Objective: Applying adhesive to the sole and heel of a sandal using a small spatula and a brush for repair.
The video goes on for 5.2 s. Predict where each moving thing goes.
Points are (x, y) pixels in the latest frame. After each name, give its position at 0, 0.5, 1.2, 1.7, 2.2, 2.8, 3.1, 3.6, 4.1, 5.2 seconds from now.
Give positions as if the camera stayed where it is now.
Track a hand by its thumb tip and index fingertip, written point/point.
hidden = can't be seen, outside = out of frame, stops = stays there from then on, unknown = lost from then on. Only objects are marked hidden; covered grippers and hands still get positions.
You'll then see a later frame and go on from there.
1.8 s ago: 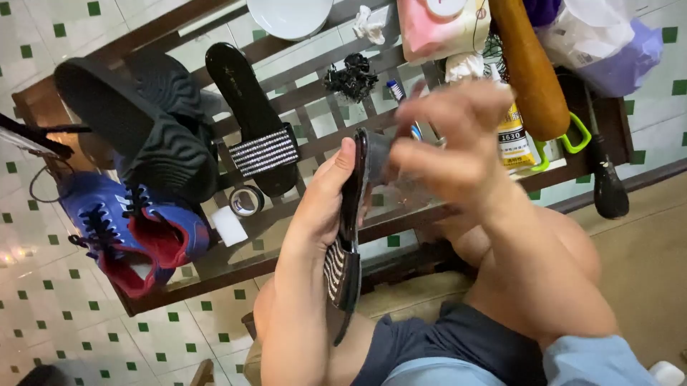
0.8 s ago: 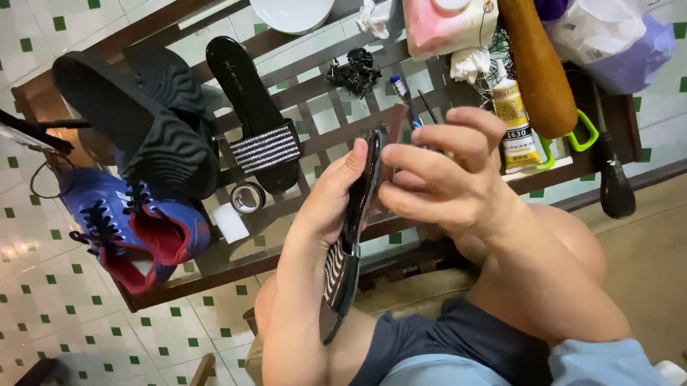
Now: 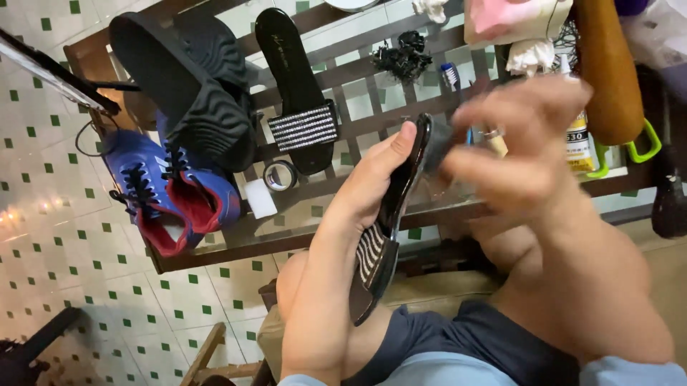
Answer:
black low-heeled sandal with rhinestone strap: (389, 220) (390, 221) (424, 200) (416, 192) (429, 204) (412, 218) (380, 202) (364, 205) (363, 211) (371, 212)
folded reddish-brown sandpaper strip: (451, 139) (520, 87) (627, 185) (583, 192) (597, 139) (517, 139) (509, 99) (467, 126) stops
blue and white toothbrush: (465, 122) (465, 122) (465, 122) (465, 122) (465, 122) (465, 122) (465, 122) (465, 122) (476, 115) (466, 115)
left hand: (409, 124)/(434, 152) (417, 131)/(442, 162) (439, 233)/(456, 147) (419, 234)/(428, 152) (393, 153)/(430, 135) (390, 132)/(441, 137) (343, 118)/(397, 145) (318, 117)/(377, 144) (328, 113)/(389, 124) (357, 116)/(415, 123)
right hand: (434, 158)/(454, 159) (470, 66)/(487, 99) (531, 140)/(481, 159) (514, 157)/(468, 169) (504, 112)/(486, 130) (459, 139)/(459, 139) (497, 107)/(483, 101) (458, 115)/(471, 113) (463, 124)/(484, 121) (448, 130)/(454, 131)

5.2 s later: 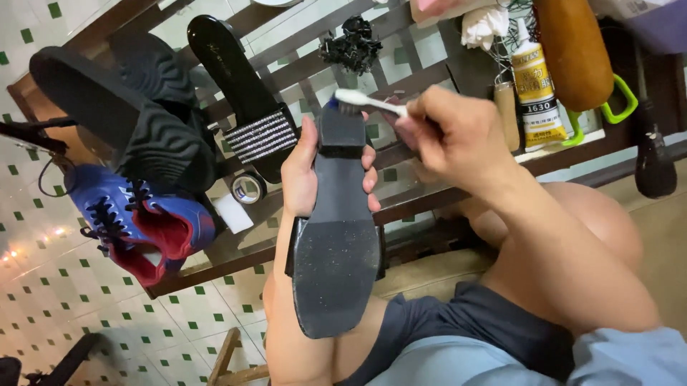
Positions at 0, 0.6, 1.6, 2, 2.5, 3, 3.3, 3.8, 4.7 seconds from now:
blue and white toothbrush: (406, 112) (399, 120) (403, 123) (419, 156) (392, 153) (441, 115) (409, 137) (388, 150) (414, 131)
left hand: (306, 119)/(371, 117) (301, 118)/(372, 122) (311, 115)/(381, 118) (305, 116)/(375, 112) (292, 114)/(365, 118) (302, 114)/(367, 118) (300, 114)/(369, 115) (307, 115)/(381, 131) (307, 112)/(383, 157)
right hand: (404, 121)/(411, 120) (398, 124)/(408, 132) (406, 120)/(417, 130) (397, 151)/(409, 165) (414, 141)/(401, 151) (441, 116)/(440, 118) (406, 130)/(415, 140) (405, 131)/(409, 136) (419, 106)/(418, 115)

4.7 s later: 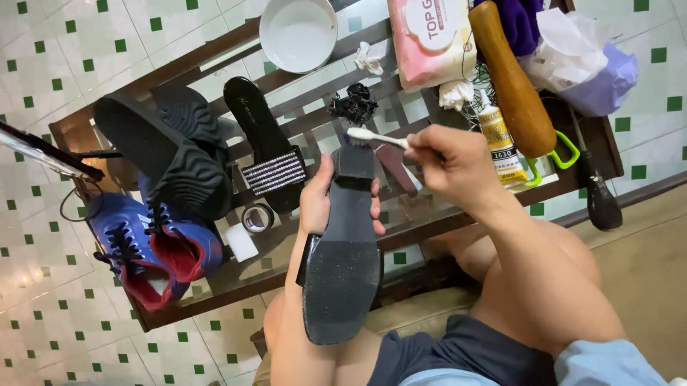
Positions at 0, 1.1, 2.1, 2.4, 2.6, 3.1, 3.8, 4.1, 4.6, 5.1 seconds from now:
blue and white toothbrush: (407, 144) (408, 150) (411, 141) (406, 142) (403, 155) (418, 134) (423, 126) (420, 120) (418, 141) (425, 123)
left hand: (318, 151)/(380, 188) (321, 152)/(383, 189) (317, 149)/(381, 188) (314, 149)/(378, 187) (312, 148)/(377, 187) (320, 153)/(374, 168) (338, 156)/(372, 160) (347, 159)/(382, 161) (353, 157)/(385, 171) (355, 161)/(384, 171)
right hand: (408, 147)/(408, 153) (413, 152)/(412, 164) (412, 143)/(413, 152) (410, 141)/(409, 152) (407, 158)/(406, 167) (415, 131)/(416, 132) (427, 113)/(419, 124) (429, 98)/(417, 112) (438, 113)/(408, 150) (462, 105)/(418, 120)

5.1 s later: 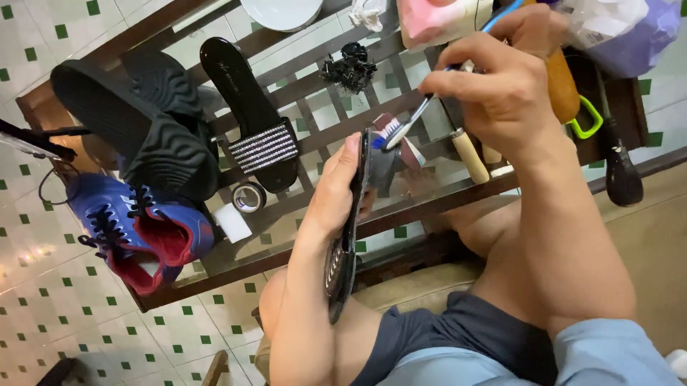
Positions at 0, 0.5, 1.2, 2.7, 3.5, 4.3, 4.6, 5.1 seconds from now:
blue and white toothbrush: (434, 91) (423, 109) (431, 91) (425, 104) (426, 107) (423, 114) (423, 116) (433, 96)
left hand: (353, 137)/(386, 148) (352, 136)/(389, 143) (348, 134)/(382, 147) (344, 132)/(381, 147) (342, 132)/(385, 133) (340, 131)/(379, 147) (340, 131)/(382, 142) (344, 136)/(387, 133)
right hand: (478, 69)/(426, 89) (417, 121)/(403, 133) (441, 75)/(412, 103) (452, 68)/(413, 95) (431, 85)/(409, 102) (441, 87)/(402, 121) (417, 111)/(402, 119) (480, 79)/(419, 87)

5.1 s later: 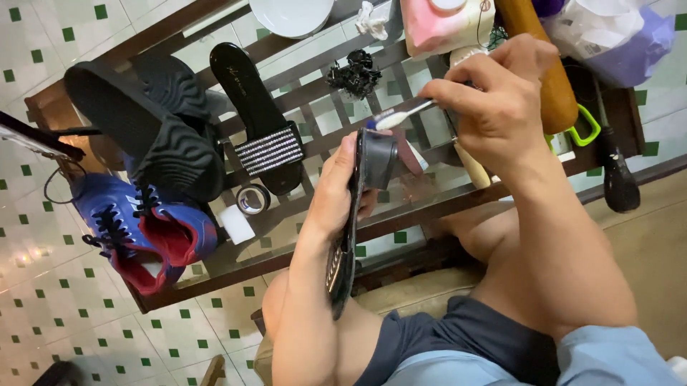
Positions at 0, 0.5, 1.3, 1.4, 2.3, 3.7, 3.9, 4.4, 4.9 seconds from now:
black low-heeled sandal with rhinestone strap: (349, 223) (347, 223) (348, 226) (346, 225) (345, 225) (369, 215) stops
blue and white toothbrush: (436, 102) (423, 113) (429, 104) (430, 106) (426, 104) (452, 87) (450, 85) (445, 94) (435, 106)
left hand: (350, 139)/(391, 136) (343, 134)/(371, 176) (341, 138)/(370, 183) (337, 135)/(366, 181) (334, 138)/(369, 187) (379, 168)/(380, 148) (375, 162)/(387, 149) (379, 163)/(393, 147) (382, 156)/(395, 143)
right hand: (482, 86)/(423, 93) (457, 131)/(407, 111) (438, 94)/(410, 102) (431, 101)/(405, 106) (429, 99)/(408, 103) (467, 67)/(436, 81) (477, 68)/(431, 85) (444, 87)/(422, 101) (431, 101)/(413, 122)

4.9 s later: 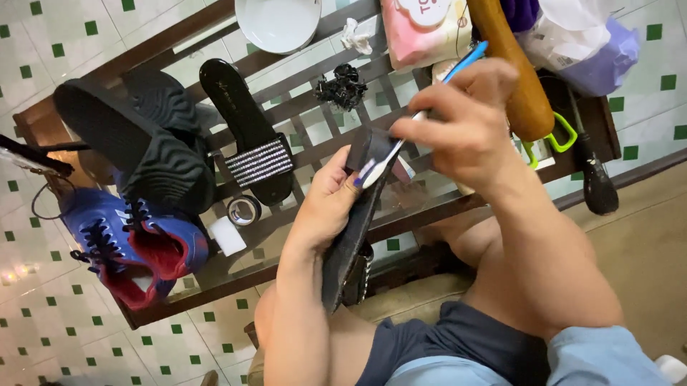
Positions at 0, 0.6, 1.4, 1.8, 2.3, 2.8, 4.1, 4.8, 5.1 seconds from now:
blue and white toothbrush: (416, 118) (418, 118) (437, 95) (427, 118) (446, 89) (422, 119) (437, 90) (414, 127) (420, 122)
right hand: (413, 113)/(397, 133) (398, 145)/(398, 131) (445, 85)/(414, 105) (429, 119)/(405, 133) (462, 73)/(427, 89) (431, 129)/(403, 135) (451, 69)/(419, 94) (431, 101)/(398, 131) (434, 99)/(405, 130)

